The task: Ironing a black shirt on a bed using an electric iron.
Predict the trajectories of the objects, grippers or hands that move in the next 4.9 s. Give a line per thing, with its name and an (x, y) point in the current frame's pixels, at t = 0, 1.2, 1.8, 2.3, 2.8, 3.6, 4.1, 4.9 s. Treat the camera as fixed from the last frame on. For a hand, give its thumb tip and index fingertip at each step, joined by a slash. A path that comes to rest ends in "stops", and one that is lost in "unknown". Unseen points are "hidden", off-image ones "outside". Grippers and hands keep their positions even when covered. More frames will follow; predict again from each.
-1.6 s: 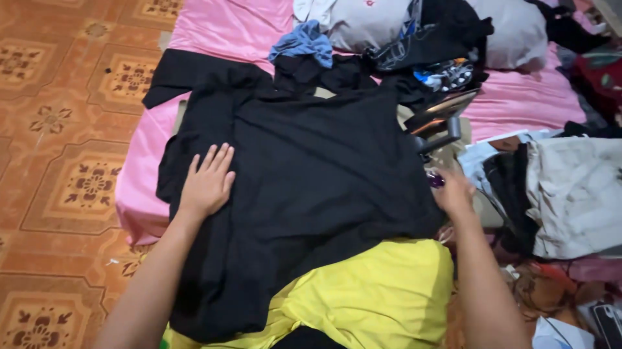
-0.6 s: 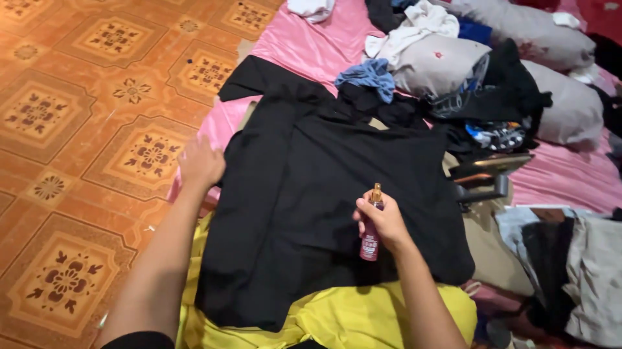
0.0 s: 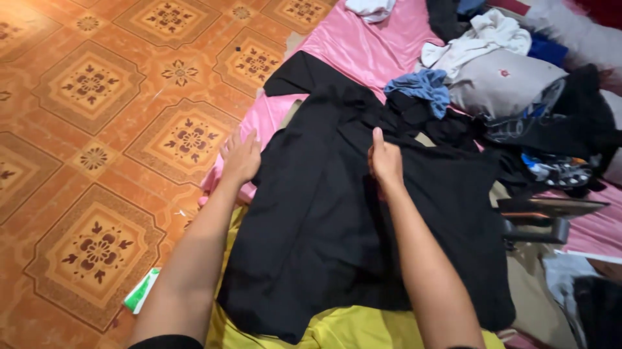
purple spray bottle: (377, 173) (329, 245) (371, 221) (559, 263) (543, 268) (519, 277) stops
electric iron: (542, 217) (542, 217) (542, 217) (542, 217) (581, 192) (566, 165) (545, 128) (305, 172)
left hand: (258, 142)/(253, 129) (263, 139)/(254, 126) (263, 142)/(252, 128) (257, 141)/(245, 126) (292, 213)/(298, 187) (266, 164)/(258, 143) (259, 160)/(254, 143) (266, 163)/(251, 139)
right hand: (375, 130)/(368, 153) (312, 232)/(324, 248) (362, 202)/(362, 217) (539, 242)/(576, 262) (591, 193)/(596, 201) unknown

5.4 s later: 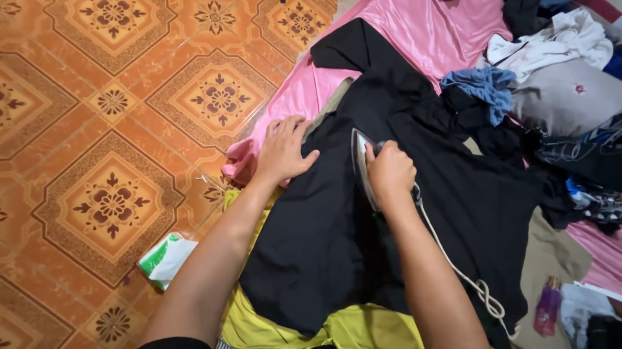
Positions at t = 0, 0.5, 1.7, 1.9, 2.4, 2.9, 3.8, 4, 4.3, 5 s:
electric iron: (377, 171) (385, 186) (382, 207) (380, 205) (390, 221) (398, 231) (398, 203) (409, 210) (390, 201) (372, 215)
left hand: (317, 155)/(308, 122) (317, 156)/(306, 117) (327, 201)/(343, 148) (327, 217)/(350, 158) (316, 241)/(332, 183) (313, 242)/(318, 208) (333, 221)/(329, 212) (332, 229)/(330, 215) (324, 258)/(322, 244) (309, 285)/(307, 265)
right hand: (365, 147)/(387, 157) (376, 160)/(396, 168) (363, 190)/(381, 196) (364, 188)/(381, 196) (370, 204)/(388, 211) (374, 208)/(394, 212) (374, 183)/(393, 188) (390, 182)/(409, 187) (369, 181)/(389, 185) (351, 210)/(369, 207)

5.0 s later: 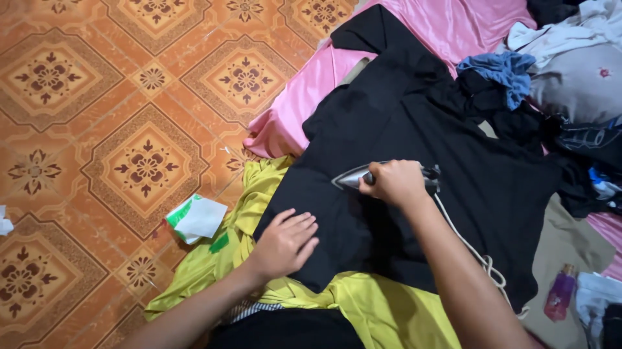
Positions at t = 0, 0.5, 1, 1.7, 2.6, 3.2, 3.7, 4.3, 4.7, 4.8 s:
electric iron: (379, 180) (357, 215) (348, 230) (349, 239) (357, 228) (367, 201) (368, 203) (378, 190) (379, 196) (385, 203)
left hand: (314, 243)/(314, 225) (311, 237)/(299, 187) (308, 243)/(296, 189) (307, 245)/(293, 190) (312, 234)/(306, 188) (324, 218)/(321, 173) (324, 215)/(321, 171) (322, 207)/(321, 169) stops
right hand: (360, 180)/(379, 179) (338, 200)/(358, 202) (331, 215)/(352, 222) (335, 231)/(355, 235) (344, 210)/(363, 221) (355, 188)/(374, 200) (356, 186)/(373, 198) (369, 173)/(387, 186) (367, 179)/(385, 190) (376, 181)/(395, 193)

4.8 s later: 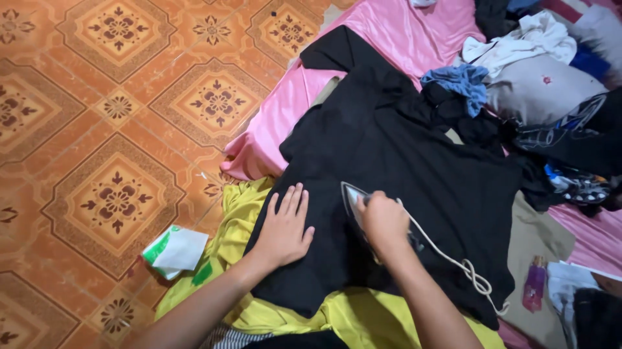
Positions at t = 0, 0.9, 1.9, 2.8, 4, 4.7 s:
electric iron: (369, 216) (360, 156) (373, 151) (505, 178) (514, 187) (471, 160)
black shirt: (385, 191) (385, 191) (385, 191) (385, 191) (402, 181) (390, 190)
left hand: (311, 227)/(304, 188) (322, 140)/(323, 110) (323, 140)/(322, 111) (374, 113)/(369, 91) (386, 77)/(386, 69) (375, 97)/(372, 96)
right hand: (358, 196)/(377, 205) (361, 128)/(379, 128) (372, 126)/(390, 124) (515, 173)/(540, 178) (525, 183)/(544, 190) (481, 148)/(501, 152)

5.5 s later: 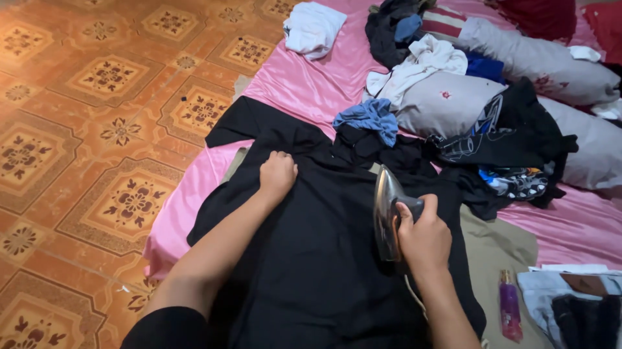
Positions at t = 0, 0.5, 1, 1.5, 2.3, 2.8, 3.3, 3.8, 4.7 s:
electric iron: (395, 213) (358, 208) (292, 201) (302, 189) (314, 191) (280, 231) (288, 236) (290, 231) (292, 232)
left hand: (295, 167)/(289, 163) (277, 178)/(278, 161) (254, 194)/(250, 171) (251, 196)/(247, 174) (250, 196)/(247, 174) (246, 225)/(242, 204) (249, 234)/(242, 208) stops
right hand: (400, 204)/(420, 204) (357, 192)/(379, 183) (284, 176)/(301, 170) (297, 168)/(314, 163) (309, 167)/(329, 161) (273, 211)/(288, 206) (281, 211)/(296, 207) (282, 210)/(297, 204) (284, 206)/(300, 202)

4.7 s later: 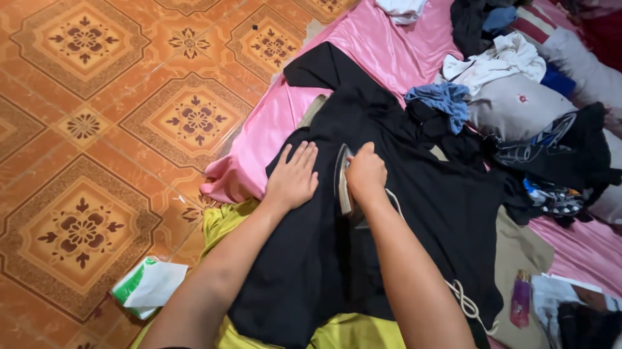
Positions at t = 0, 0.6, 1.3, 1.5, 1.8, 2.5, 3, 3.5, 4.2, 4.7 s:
electric iron: (352, 181) (352, 180) (354, 190) (345, 190) (343, 187) (342, 196) (349, 208) (329, 199) (333, 212) (338, 226)
left hand: (316, 175)/(314, 146) (317, 174)/(314, 146) (316, 174)/(314, 146) (317, 174)/(315, 146) (319, 175)/(318, 147) (310, 237)/(308, 199) (302, 239)/(301, 210) (300, 244)/(295, 212) stops
right hand: (351, 156)/(368, 156) (352, 155)/(367, 153) (355, 169)/(374, 169) (343, 169)/(360, 167) (342, 170)/(359, 166) (339, 177)/(355, 174) (346, 191)/(365, 186) (324, 186)/(340, 186) (328, 201)/(342, 202) (332, 216)/(346, 215)

